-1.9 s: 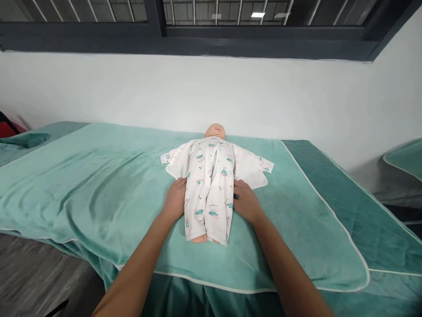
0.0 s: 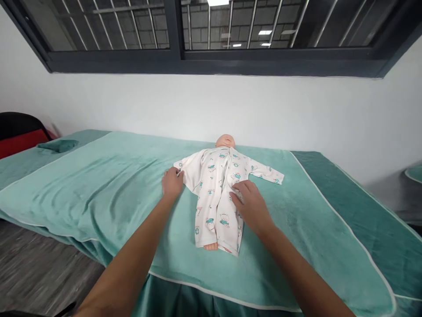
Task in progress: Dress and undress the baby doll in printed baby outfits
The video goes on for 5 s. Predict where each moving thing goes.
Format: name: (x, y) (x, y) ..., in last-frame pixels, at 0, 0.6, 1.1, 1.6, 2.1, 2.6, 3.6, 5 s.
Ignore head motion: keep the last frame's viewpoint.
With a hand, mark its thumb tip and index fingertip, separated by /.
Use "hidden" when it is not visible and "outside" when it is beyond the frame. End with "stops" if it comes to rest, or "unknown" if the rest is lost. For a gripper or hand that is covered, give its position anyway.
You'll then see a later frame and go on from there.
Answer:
white printed baby shirt: (223, 171) (225, 171) (221, 171) (227, 175) (228, 180) stops
left hand: (183, 172)/(181, 174) (226, 175)/(224, 176) (227, 186)/(228, 185) (220, 145)/(223, 147) (228, 146)/(228, 149) (229, 142)/(229, 144) (224, 150)/(227, 146) (220, 152)/(226, 150)
right hand: (234, 192)/(233, 190) (222, 147)/(225, 150) (224, 146)/(225, 148) (233, 146)/(239, 149) (230, 147)/(233, 151) (230, 142)/(229, 145) (225, 150)/(226, 145) (232, 153)/(226, 151)

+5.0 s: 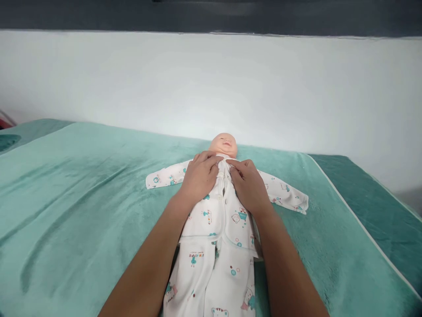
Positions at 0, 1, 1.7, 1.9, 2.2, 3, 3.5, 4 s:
left hand: (214, 164)/(224, 160) (215, 165)/(220, 166) (224, 171)/(221, 175) (225, 172)/(222, 176) (225, 173)/(222, 175) (225, 177)/(221, 176) (218, 184)/(216, 188) (220, 204)/(217, 203)
right hand: (233, 168)/(224, 161) (221, 180)/(233, 185) (228, 170)/(230, 178) (228, 170)/(229, 176) (224, 178)/(228, 175) (219, 187)/(223, 179) (228, 203)/(232, 205) (229, 210)/(227, 209)

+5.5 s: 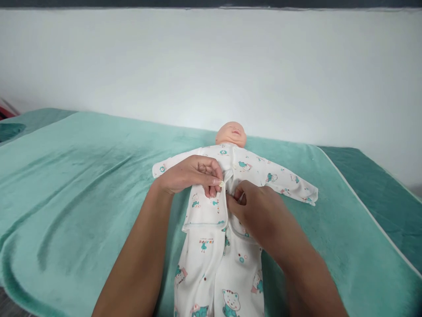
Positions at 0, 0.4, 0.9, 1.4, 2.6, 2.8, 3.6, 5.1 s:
left hand: (221, 183)/(220, 181) (223, 184)/(222, 183) (227, 184)/(225, 184) (233, 188)/(231, 187) (239, 195)/(226, 187) (233, 195)/(227, 186) (216, 195)/(225, 187) (221, 188)/(226, 184)
right hand: (232, 196)/(240, 205) (232, 200)/(233, 207) (238, 187)/(248, 202) (236, 188)/(241, 205) (234, 175)/(237, 192) (234, 175)/(236, 191) (233, 178)/(239, 192) (226, 190)/(237, 201)

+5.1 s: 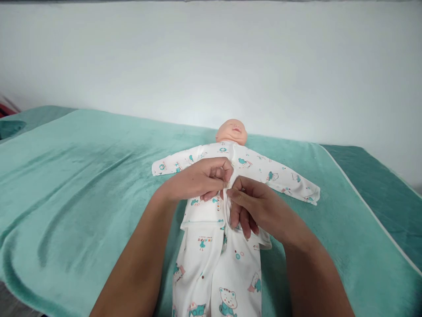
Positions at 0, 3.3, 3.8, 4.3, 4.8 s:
left hand: (221, 186)/(226, 182) (225, 153)/(239, 147) (224, 153)/(237, 145) stops

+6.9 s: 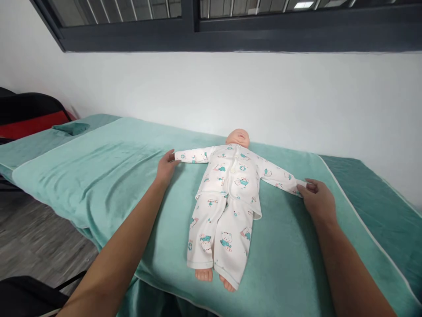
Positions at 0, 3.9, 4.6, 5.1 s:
white printed baby pants: (221, 236) (221, 236) (220, 227) (220, 230)
left hand: (181, 160)/(177, 149) (190, 293)/(187, 263) (201, 271)/(205, 260) (195, 273)/(201, 259)
right hand: (298, 184)/(303, 179) (303, 187)/(308, 177) (220, 271)/(218, 255) (219, 279)/(211, 279)

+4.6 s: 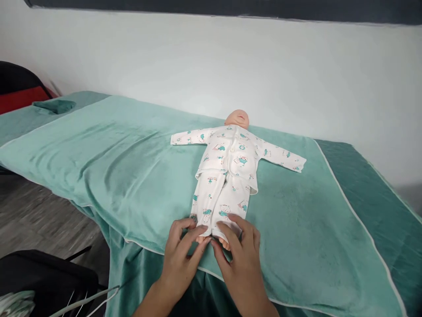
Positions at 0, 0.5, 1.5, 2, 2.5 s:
left hand: (202, 237)/(206, 228) (197, 238)/(203, 226) (185, 239)/(188, 229) (183, 234)/(186, 226) (209, 151)/(212, 154)
right hand: (220, 236)/(218, 223) (220, 241)/(213, 241) (238, 258)/(241, 263) (236, 258)/(228, 253) (253, 156)/(251, 162)

